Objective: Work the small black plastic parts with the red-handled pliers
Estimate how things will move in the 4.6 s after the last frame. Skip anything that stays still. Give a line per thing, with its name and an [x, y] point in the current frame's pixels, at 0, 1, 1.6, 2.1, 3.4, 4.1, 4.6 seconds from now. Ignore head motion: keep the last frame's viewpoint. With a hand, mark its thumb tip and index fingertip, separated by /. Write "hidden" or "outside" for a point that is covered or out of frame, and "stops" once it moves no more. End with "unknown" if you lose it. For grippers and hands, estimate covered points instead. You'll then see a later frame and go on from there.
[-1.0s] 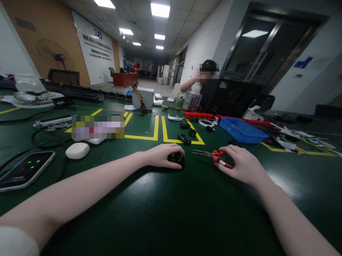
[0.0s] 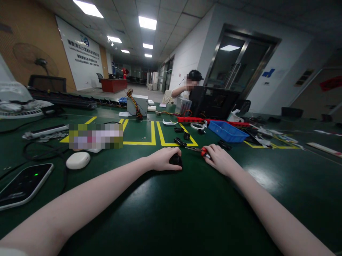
red-handled needle-nose pliers: [203, 151] [193, 153] [191, 152] [193, 154] stops
small black plastic part: [176, 161] [175, 160] [173, 156] stops
left hand: [181, 169]/[181, 157] [179, 168]/[180, 159] [179, 164]/[179, 156] [179, 165]/[179, 156] [178, 160]/[179, 153] [180, 159]/[179, 155] [180, 164]/[181, 158]
right hand: [205, 157]/[203, 149] [187, 154]/[194, 153] [191, 149]/[193, 154] [193, 149]/[193, 154] [191, 157]/[195, 157] stops

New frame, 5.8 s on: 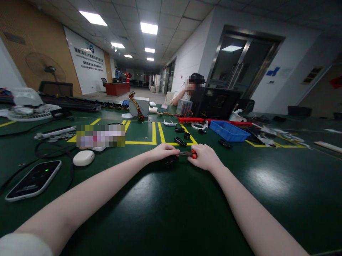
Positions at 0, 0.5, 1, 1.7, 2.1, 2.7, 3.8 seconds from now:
small black plastic part: [172, 160] [171, 160] [171, 160] [172, 158] [172, 159] [170, 151] [173, 155]
left hand: [180, 151]/[178, 156] [180, 152]/[178, 156] [180, 154]/[179, 155] [177, 171]/[178, 150] [173, 164]/[174, 156] [173, 157]/[175, 146] [176, 160]/[180, 150]
right hand: [189, 157]/[194, 156] [189, 155]/[193, 154] [191, 156]/[195, 157] [191, 159]/[196, 161] stops

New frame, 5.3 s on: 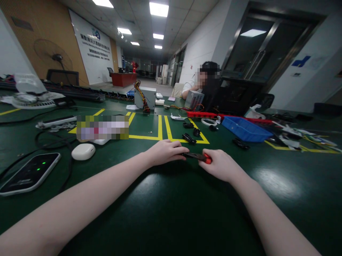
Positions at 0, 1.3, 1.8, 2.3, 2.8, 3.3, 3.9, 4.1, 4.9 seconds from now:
red-handled needle-nose pliers: [204, 158] [213, 157] [210, 153] [204, 153] [202, 151] [198, 151] [198, 152] stops
small black plastic part: [180, 154] [180, 152] [180, 152] [180, 152] [176, 147] [173, 146] stops
left hand: [185, 158]/[188, 151] [181, 154]/[180, 153] [181, 155]/[180, 152] [181, 154]/[183, 153] [178, 148]/[177, 149] [178, 150]/[177, 147] [178, 150]/[176, 148] [178, 150]/[176, 148] [177, 157]/[180, 145]
right hand: [200, 162]/[206, 163] [218, 166]/[218, 152] [211, 155]/[215, 153] [207, 159]/[209, 154] [202, 156]/[208, 151] [198, 156]/[204, 149] [198, 156]/[203, 150] [198, 157]/[203, 151] [198, 159]/[203, 155]

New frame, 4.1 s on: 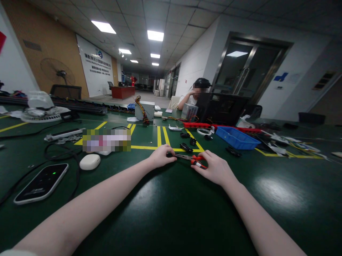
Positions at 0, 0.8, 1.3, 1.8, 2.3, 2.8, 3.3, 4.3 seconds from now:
left hand: [176, 158]/[175, 157] [175, 165]/[178, 154] [176, 166]/[176, 154] [177, 161]/[172, 155] [178, 164]/[173, 153] [177, 164]/[175, 151] [178, 161]/[174, 156] [183, 154]/[184, 148]

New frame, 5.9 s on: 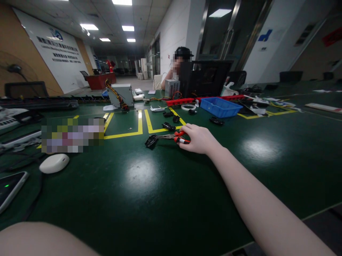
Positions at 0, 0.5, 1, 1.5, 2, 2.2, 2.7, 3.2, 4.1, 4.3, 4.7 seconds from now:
red-handled needle-nose pliers: [176, 137] [179, 136] [176, 134] [181, 132] [178, 136] [180, 136] [177, 141] [177, 137] [176, 141] stops
right hand: [179, 142]/[181, 133] [182, 141]/[183, 133] [180, 137]/[179, 128] [183, 136]/[183, 127] [181, 139]/[179, 131] [182, 140]/[180, 131] [182, 144]/[177, 133] [180, 142]/[176, 129] [178, 146]/[177, 135] stops

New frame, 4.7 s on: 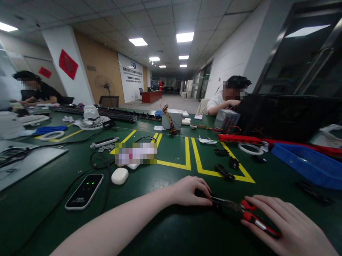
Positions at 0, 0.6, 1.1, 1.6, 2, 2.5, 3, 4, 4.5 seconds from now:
red-handled needle-nose pliers: [243, 210] [243, 211] [247, 209] [249, 192] [249, 193] [251, 197] [246, 210] [243, 215] [248, 219]
left hand: [211, 206]/[211, 203] [211, 205]/[210, 203] [211, 207]/[212, 203] [211, 208]/[212, 204] [211, 207]/[214, 202] [211, 199]/[215, 197] [210, 199]/[214, 197] [210, 206]/[214, 204] [210, 205]/[214, 205]
right hand: [248, 222]/[245, 200] [247, 224]/[244, 200] [255, 221]/[250, 200] [260, 210]/[252, 198] [253, 207]/[257, 190] [257, 207]/[257, 190] [261, 226]/[251, 202] [256, 231]/[248, 209] [257, 235]/[249, 213]

